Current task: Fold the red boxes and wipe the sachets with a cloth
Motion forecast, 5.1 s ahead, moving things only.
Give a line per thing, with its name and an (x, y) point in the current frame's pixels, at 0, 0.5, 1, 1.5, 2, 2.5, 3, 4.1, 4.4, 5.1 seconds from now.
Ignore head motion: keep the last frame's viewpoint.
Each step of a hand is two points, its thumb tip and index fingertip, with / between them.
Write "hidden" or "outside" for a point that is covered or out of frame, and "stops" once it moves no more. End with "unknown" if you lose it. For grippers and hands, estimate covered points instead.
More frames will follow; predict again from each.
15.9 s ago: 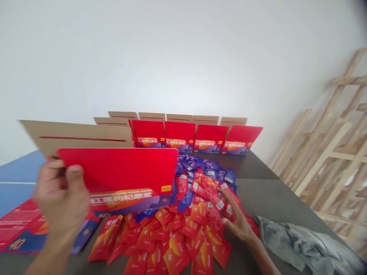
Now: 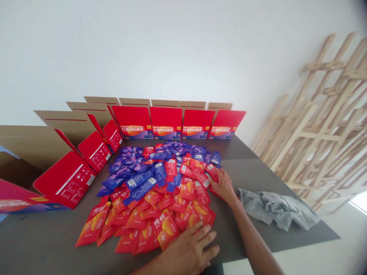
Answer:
grey cloth: (276, 208) (276, 208) (276, 208) (276, 207) (221, 165) (183, 186) (181, 189) stops
left hand: (212, 265)/(218, 247) (206, 210)/(214, 203) (197, 202)/(208, 183) unknown
right hand: (210, 179)/(215, 169) (218, 174)/(216, 166) (206, 192)/(203, 189) (254, 197)/(264, 192) (228, 165)/(227, 162) (187, 192)/(181, 191) (185, 197)/(180, 196) (191, 191)/(185, 190) (189, 191)/(182, 190) (189, 187)/(181, 184)

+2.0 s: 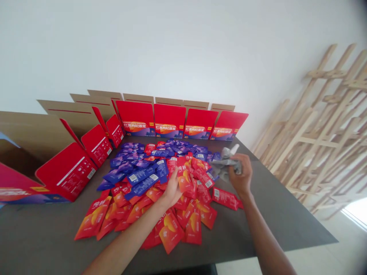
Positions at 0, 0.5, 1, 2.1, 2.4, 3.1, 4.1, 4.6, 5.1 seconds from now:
grey cloth: (227, 163) (188, 181) (186, 184) (187, 184) (187, 186) (186, 184) (196, 194) (216, 203) (233, 210)
red sachet: (183, 178) hidden hidden (178, 181) hidden hidden (188, 177) (205, 166) (218, 157)
left hand: (180, 167)/(192, 170) (181, 172)/(190, 176) (179, 172)/(189, 176) (181, 172)/(190, 173) (183, 175)/(188, 177) (181, 173)/(190, 175) (182, 172)/(180, 165) (203, 204)/(210, 192) (204, 212)/(214, 203)
right hand: (231, 165)/(230, 161) (188, 189)/(183, 189) (186, 194)/(182, 194) (193, 189)/(187, 188) (191, 189)/(185, 187) (191, 185)/(184, 182) (195, 180)/(197, 187) unknown

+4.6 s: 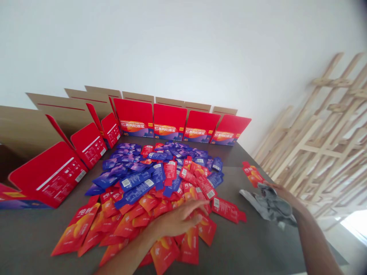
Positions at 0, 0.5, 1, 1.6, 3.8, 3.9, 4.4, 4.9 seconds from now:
grey cloth: (221, 226) (239, 232) (252, 237) (252, 237) (190, 198) (194, 195) (187, 206) (186, 212)
red sachet: (205, 174) (219, 164) (229, 157) stops
red sachet: (228, 210) (228, 210) (225, 207) (222, 204) hidden (181, 199) hidden hidden
left hand: (202, 217)/(210, 202) (203, 226)/(214, 216) (203, 224)/(214, 215) (188, 187)/(198, 187) unknown

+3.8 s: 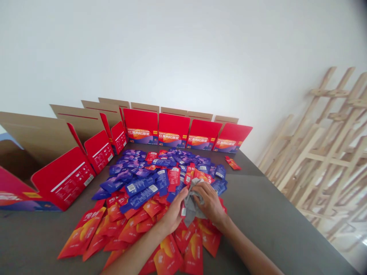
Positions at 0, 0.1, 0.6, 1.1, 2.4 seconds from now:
grey cloth: (194, 203) (198, 200) (192, 211) (190, 217) (253, 188)
red sachet: hidden (186, 199) hidden hidden (244, 169)
right hand: (194, 194)/(191, 191) (199, 190)/(197, 188) (186, 212)/(184, 211) (184, 216)/(182, 214) (247, 168)/(249, 167)

